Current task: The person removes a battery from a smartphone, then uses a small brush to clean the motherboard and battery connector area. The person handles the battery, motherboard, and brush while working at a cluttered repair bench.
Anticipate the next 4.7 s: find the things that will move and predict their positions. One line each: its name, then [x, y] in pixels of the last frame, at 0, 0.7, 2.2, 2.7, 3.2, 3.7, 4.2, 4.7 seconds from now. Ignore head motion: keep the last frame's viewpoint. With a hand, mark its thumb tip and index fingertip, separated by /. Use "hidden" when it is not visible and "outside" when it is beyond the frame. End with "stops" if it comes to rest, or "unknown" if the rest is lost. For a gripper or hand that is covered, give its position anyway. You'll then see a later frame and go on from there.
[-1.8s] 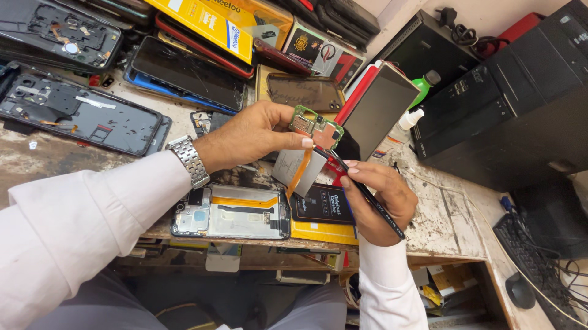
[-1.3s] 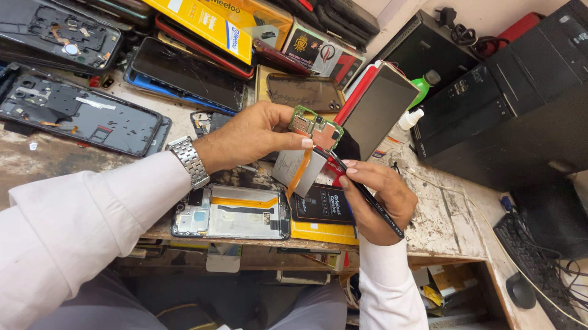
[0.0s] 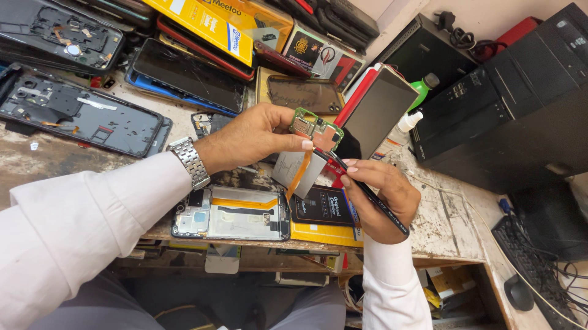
green phone motherboard: [317, 129] [316, 129] [296, 132] [268, 136] [271, 138] [301, 142] [314, 138] [315, 137]
silver phone battery: [299, 171] [299, 172] [295, 172] [277, 179] [280, 182] [293, 177] [297, 175] [298, 175]
black tweezers: [370, 193] [372, 192] [415, 247] [414, 245] [414, 246] [408, 239] [368, 222] [379, 202]
left hand: [308, 145]/[314, 144] [308, 145]/[314, 144] [292, 149]/[303, 143] [267, 152]/[276, 147] [267, 155]/[275, 150] [296, 155]/[307, 149] [306, 154]/[313, 150] [306, 152]/[314, 148]
right hand: [344, 179]/[353, 171] [345, 177]/[353, 169] [410, 228]/[413, 219] [408, 226]/[407, 217] [413, 230]/[418, 219] [402, 220]/[408, 214] [350, 207]/[363, 193] [353, 187]/[357, 177]

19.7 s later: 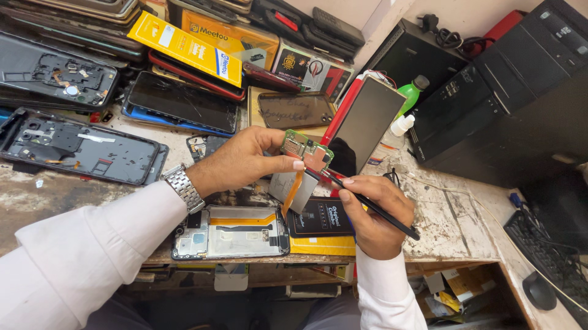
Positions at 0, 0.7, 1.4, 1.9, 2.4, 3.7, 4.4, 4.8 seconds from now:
green phone motherboard: [307, 151] [300, 153] [274, 153] [269, 154] [263, 150] [277, 151] [306, 147] [306, 146]
silver phone battery: [293, 189] [289, 188] [282, 193] [279, 195] [274, 193] [277, 189] [288, 187] [287, 188]
black tweezers: [372, 206] [412, 227] [409, 237] [414, 240] [411, 239] [409, 243] [368, 216] [365, 213]
left hand: [299, 166]/[307, 162] [292, 168]/[300, 164] [272, 170]/[282, 161] [266, 170]/[275, 163] [263, 165]/[269, 160] [273, 166]/[283, 162] [296, 164]/[303, 160] [298, 164]/[306, 159]
right hand: [343, 190]/[350, 184] [390, 208]/[399, 203] [393, 220]/[398, 213] [401, 219]/[403, 210] [400, 217]/[402, 210] [402, 219]/[407, 207] [345, 202]/[348, 192] [339, 197]/[345, 188]

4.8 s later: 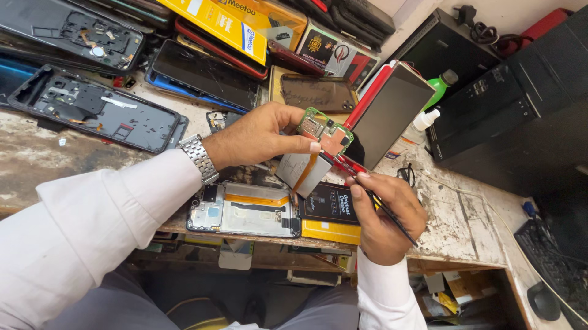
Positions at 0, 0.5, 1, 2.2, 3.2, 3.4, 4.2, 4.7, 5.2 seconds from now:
green phone motherboard: [326, 131] [326, 131] [325, 130] [325, 131] [325, 132] [324, 131] [318, 131] [277, 143] [201, 169]
silver phone battery: [303, 171] [303, 171] [303, 171] [303, 171] [302, 171] [302, 171] [300, 171] [290, 180] [246, 183]
black tweezers: [380, 204] [377, 203] [378, 202] [379, 200] [380, 200] [380, 200] [346, 216] [312, 213] [259, 211]
left hand: [317, 149]/[324, 145] [315, 148]/[324, 143] [315, 148]/[324, 144] [315, 148]/[321, 145] [313, 147]/[320, 145] [313, 148]/[320, 145] [307, 145]/[317, 143] [271, 163]/[286, 159] [199, 174]/[221, 171]
right hand: [355, 186]/[363, 177] [353, 186]/[362, 177] [353, 186]/[361, 178] [355, 185]/[360, 177] [354, 185]/[360, 177] [354, 185]/[359, 177] [316, 193]/[331, 178] [290, 187]/[299, 185] [246, 216]/[249, 204]

